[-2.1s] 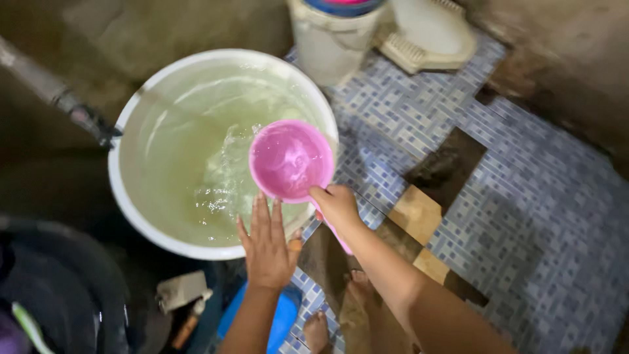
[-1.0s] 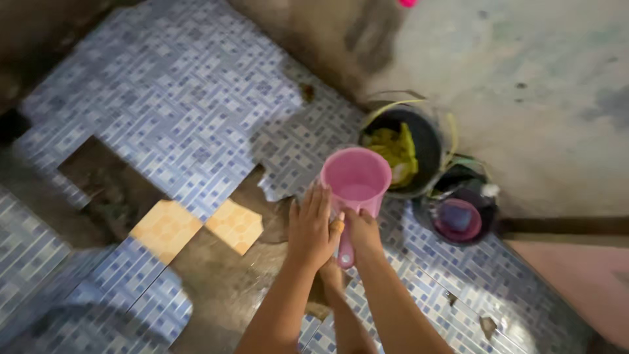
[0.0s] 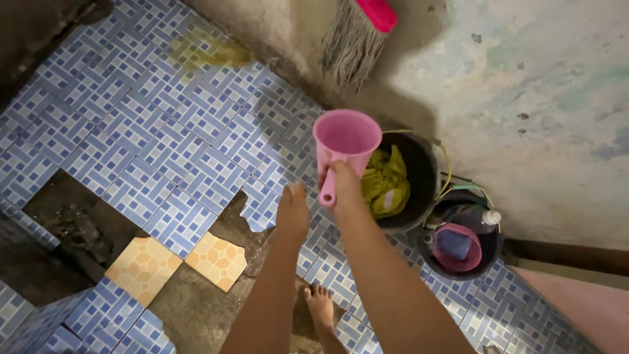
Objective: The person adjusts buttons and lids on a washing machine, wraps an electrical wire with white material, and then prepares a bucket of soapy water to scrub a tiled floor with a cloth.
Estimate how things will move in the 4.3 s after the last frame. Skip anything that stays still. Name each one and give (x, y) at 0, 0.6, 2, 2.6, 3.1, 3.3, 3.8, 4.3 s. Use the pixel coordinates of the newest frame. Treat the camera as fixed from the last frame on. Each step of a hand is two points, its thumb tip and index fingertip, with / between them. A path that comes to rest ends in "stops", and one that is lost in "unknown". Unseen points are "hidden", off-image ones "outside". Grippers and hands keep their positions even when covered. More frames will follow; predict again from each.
light pink plastic water dipper: (346, 145) (332, 212) outside outside outside outside (46, 179) (124, 30)
left hand: (297, 185)/(286, 187) (277, 206)/(264, 204) outside outside outside outside (43, 210)/outside (72, 74)/(39, 61)
right hand: (331, 163)/(329, 163) (270, 190)/(268, 189) outside outside outside outside (55, 190)/(56, 190) (128, 46)/(134, 54)

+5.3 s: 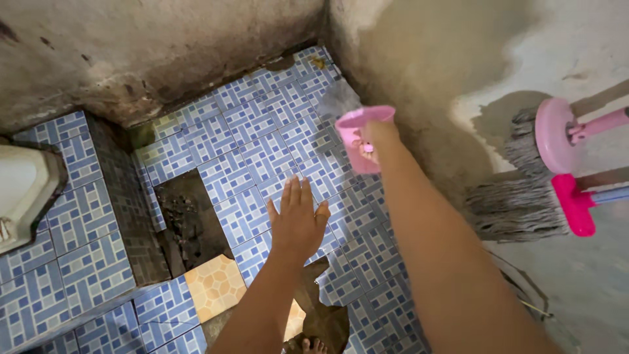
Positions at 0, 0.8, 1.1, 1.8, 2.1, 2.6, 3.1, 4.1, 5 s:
light pink plastic water dipper: (364, 139) (372, 234) (376, 131) (384, 203) (395, 180) (406, 87) (385, 212) (56, 291) outside
left hand: (325, 204)/(304, 180) (339, 218)/(318, 194) (324, 215)/(303, 191) (331, 183)/(310, 158) (331, 185)/(309, 160) (323, 186)/(302, 160) (324, 192)/(304, 168) (90, 323)/(39, 309) outside
right hand: (364, 127)/(360, 126) (373, 202)/(370, 200) (381, 103)/(378, 100) (401, 184)/(396, 185) (394, 167)/(392, 172) (418, 93)/(415, 103) (394, 178)/(394, 180) (113, 312)/(116, 292) outside

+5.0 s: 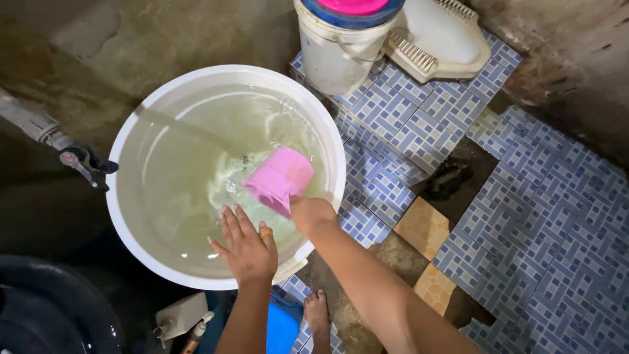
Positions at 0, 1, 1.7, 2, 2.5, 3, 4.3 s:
light pink plastic water dipper: (279, 181) (454, 228) outside outside outside outside outside
left hand: (262, 225)/(234, 207) (559, 287)/(569, 247) outside outside outside outside outside
right hand: (302, 211)/(298, 205) (552, 312)/(550, 320) outside outside outside outside outside

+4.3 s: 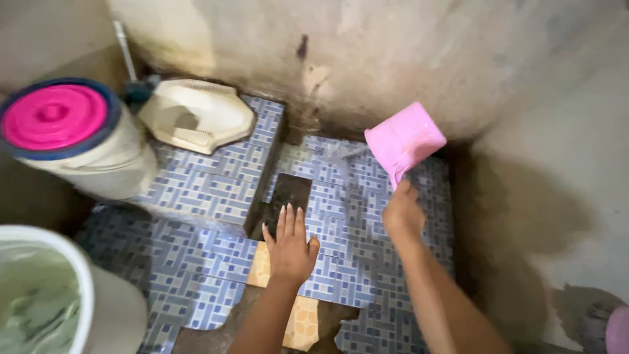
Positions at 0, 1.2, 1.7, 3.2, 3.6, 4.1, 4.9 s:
light pink plastic water dipper: (404, 139) outside stops
left hand: (315, 236)/(298, 207) outside outside unknown
right hand: (396, 201)/(403, 186) outside outside unknown

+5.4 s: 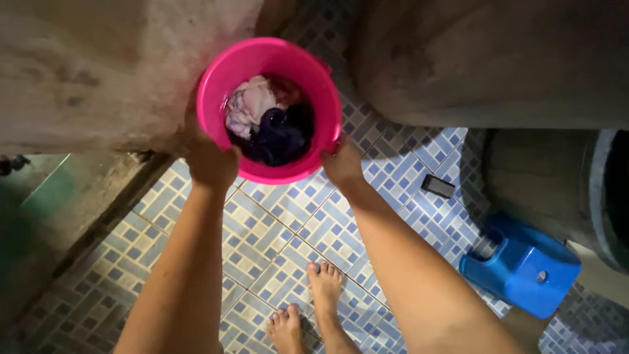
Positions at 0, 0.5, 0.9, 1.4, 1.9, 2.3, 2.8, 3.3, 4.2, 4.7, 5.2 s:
bright pink plastic bucket: (269, 111) (351, 227) (521, 342) (623, 340) (605, 329) (618, 338) outside outside outside outside outside
bunch of wet pink and navy clothes: (268, 120) (354, 236) (500, 338) (590, 328) (595, 324) (559, 307) outside (604, 323) outside outside outside
left hand: (238, 155)/(209, 129) (288, 233)/(289, 240) (457, 309)/(433, 307) (602, 333)/(579, 329) (574, 312)/(553, 303) (584, 324)/(561, 311) (611, 307)/(601, 284) (614, 310)/(602, 287) (608, 316)/(593, 289) (602, 329)/(589, 290) outside
right hand: (323, 150)/(337, 138) (406, 248)/(410, 246) outside outside outside (555, 330)/(559, 296) outside outside outside outside outside

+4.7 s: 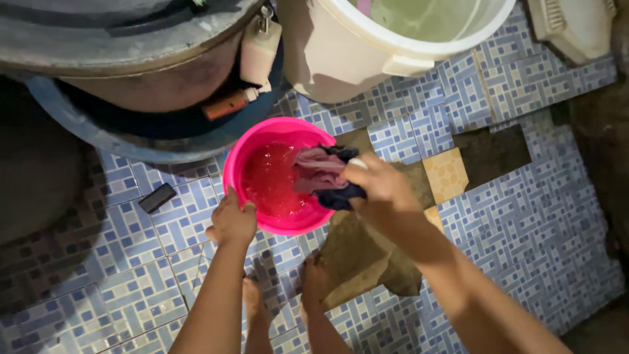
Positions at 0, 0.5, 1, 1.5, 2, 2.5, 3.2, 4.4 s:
bright pink plastic bucket: (282, 176) (286, 178) (288, 180) (286, 175) (282, 177) (282, 178) (348, 185) (583, 192)
bunch of wet pink and navy clothes: (328, 177) (344, 183) (388, 191) (359, 196) (340, 182) (343, 174) stops
left hand: (251, 204)/(228, 186) (262, 213)/(240, 184) (271, 217)/(248, 184) (261, 218)/(238, 186) (250, 208)/(217, 185) (247, 194)/(218, 180) (302, 182)/(286, 182) (570, 220)/(557, 191)
right hand: (354, 200)/(343, 181) (376, 209)/(372, 189) (440, 231)/(443, 203) (380, 210)/(384, 189) (343, 203)/(354, 184) (329, 189)/(331, 175) (394, 190)/(392, 193) (615, 212)/(615, 208)

